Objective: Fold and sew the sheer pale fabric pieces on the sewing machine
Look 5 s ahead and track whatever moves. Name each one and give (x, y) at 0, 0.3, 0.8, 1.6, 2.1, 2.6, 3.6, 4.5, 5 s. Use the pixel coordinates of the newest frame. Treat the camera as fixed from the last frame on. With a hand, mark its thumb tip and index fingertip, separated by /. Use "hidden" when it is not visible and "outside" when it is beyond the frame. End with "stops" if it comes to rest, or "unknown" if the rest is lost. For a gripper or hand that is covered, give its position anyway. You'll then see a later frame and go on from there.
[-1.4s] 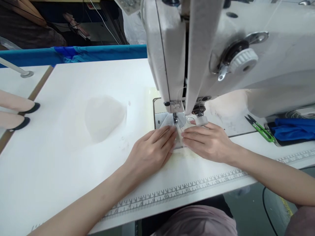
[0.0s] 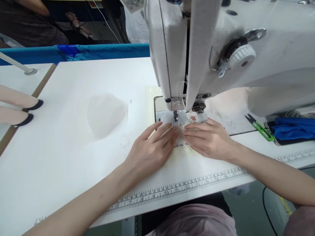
sheer pale fabric piece: (178, 130) (178, 127) (177, 124) (176, 120) (176, 116) (174, 111) (172, 149) (175, 145) (174, 144)
left hand: (173, 141)/(181, 133) (171, 143)/(179, 135) (174, 140)/(178, 129) (177, 138)/(178, 127) (176, 133)/(176, 121) (175, 131)/(174, 118) (169, 132)/(163, 137) (182, 141)/(176, 141) (174, 137)/(178, 136)
right hand: (188, 138)/(185, 141) (188, 137)/(185, 140) (188, 132)/(182, 133) (190, 127)/(180, 126) (190, 125)/(181, 123) (196, 121)/(186, 119) (182, 143)/(182, 143) (182, 140)/(183, 136) (183, 139)/(182, 134)

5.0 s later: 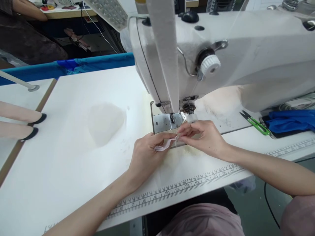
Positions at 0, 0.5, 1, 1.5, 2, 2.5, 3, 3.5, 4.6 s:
sheer pale fabric piece: (171, 146) (172, 144) (171, 145) (172, 144) (171, 145) (172, 143) (171, 144) (171, 150) (175, 137)
right hand: (179, 140)/(178, 135) (180, 138)/(177, 138) (180, 138)/(176, 137) (180, 138)/(176, 138) (179, 139)/(177, 135) (180, 138)/(176, 136) (181, 139)/(175, 138) (182, 143)/(180, 144) (179, 130)/(180, 133)

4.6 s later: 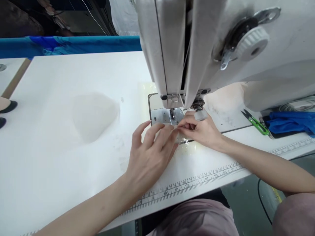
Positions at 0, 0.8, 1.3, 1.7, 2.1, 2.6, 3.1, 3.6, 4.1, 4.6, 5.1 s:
sheer pale fabric piece: (175, 135) (170, 131) (171, 130) (170, 130) (171, 128) (171, 128) (172, 128) (172, 127) (171, 129) (172, 127) (174, 128)
left hand: (174, 142)/(179, 131) (175, 142)/(181, 136) (174, 140)/(180, 129) (175, 138)/(178, 127) (174, 138)/(177, 126) (175, 138)/(175, 125) (174, 138)/(176, 124) (173, 135)/(176, 123) (160, 142)/(167, 144) (175, 130)/(172, 138) (169, 143)/(183, 136)
right hand: (180, 127)/(180, 131) (186, 135)/(171, 132) (190, 131)/(178, 127) (188, 129)/(179, 126) (188, 130)/(179, 124) (188, 129)/(180, 124) (188, 129)/(180, 124) (188, 128)/(180, 122) (184, 129)/(180, 133) (181, 123)/(179, 125) (184, 131)/(182, 136)

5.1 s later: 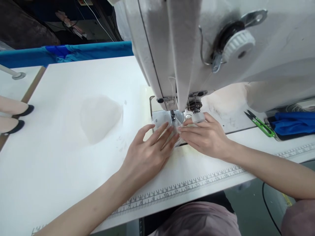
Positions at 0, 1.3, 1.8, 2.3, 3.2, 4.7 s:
sheer pale fabric piece: (174, 129) (173, 123) (173, 120) (173, 117) (170, 130) (174, 125)
left hand: (169, 144)/(183, 137) (169, 139)/(176, 130) (170, 136)/(177, 126) (168, 132)/(176, 123) (165, 131)/(167, 122) (168, 136)/(178, 125)
right hand: (184, 132)/(183, 138) (188, 127)/(178, 126) (188, 124)/(179, 123) (188, 123)/(179, 122) (186, 131)/(175, 134) (181, 128)/(181, 123)

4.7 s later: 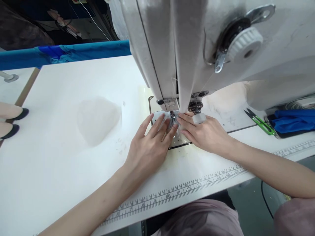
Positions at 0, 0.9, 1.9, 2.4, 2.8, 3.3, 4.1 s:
sheer pale fabric piece: (174, 126) (175, 125) (173, 126) (174, 123) (171, 119) (172, 117) (178, 146)
left hand: (168, 137)/(178, 126) (167, 136)/(176, 123) (167, 136)/(175, 124) (168, 134)/(174, 124) (167, 129)/(174, 119) (167, 126)/(171, 114) (166, 138)/(166, 148)
right hand: (182, 129)/(181, 124) (183, 132)/(178, 129) (183, 136)/(179, 130) (181, 137)/(178, 131) (181, 133)/(178, 125) (182, 130)/(179, 122) (189, 150)/(180, 134)

